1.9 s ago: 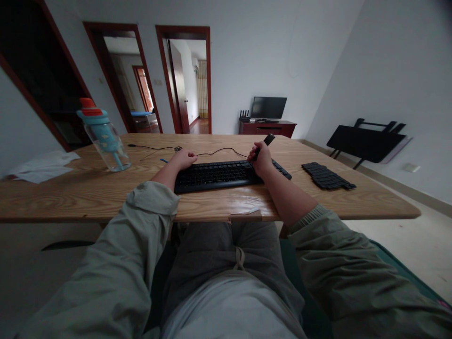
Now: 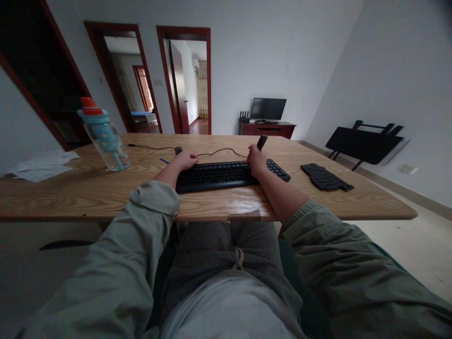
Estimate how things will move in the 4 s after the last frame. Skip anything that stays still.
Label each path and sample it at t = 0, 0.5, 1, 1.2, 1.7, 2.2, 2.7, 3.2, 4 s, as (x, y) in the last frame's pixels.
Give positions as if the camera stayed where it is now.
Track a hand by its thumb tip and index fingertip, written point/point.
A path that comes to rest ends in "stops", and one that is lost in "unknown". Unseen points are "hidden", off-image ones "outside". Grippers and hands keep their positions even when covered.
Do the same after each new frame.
black handheld cleaning tool: (258, 148) (253, 149) (249, 151) (245, 150) (237, 155) (225, 161) (263, 143) (259, 145) (254, 146)
right hand: (248, 145)/(253, 151) (243, 150)/(248, 153) (239, 151)/(245, 158) (236, 150)/(242, 157) (231, 156)/(232, 160) (222, 163)/(225, 164) (252, 143)/(259, 147) (249, 144)/(254, 152) (245, 146)/(248, 152)

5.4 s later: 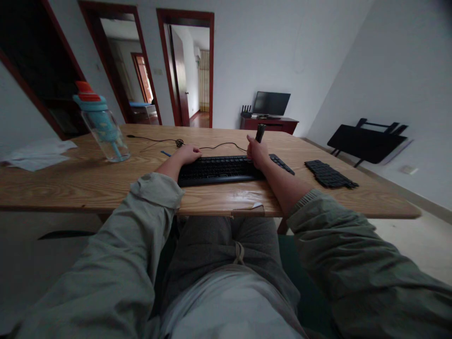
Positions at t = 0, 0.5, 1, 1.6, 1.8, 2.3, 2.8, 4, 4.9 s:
black handheld cleaning tool: hidden hidden hidden (281, 140) (272, 142) (273, 143) (270, 144) (251, 143) (263, 137)

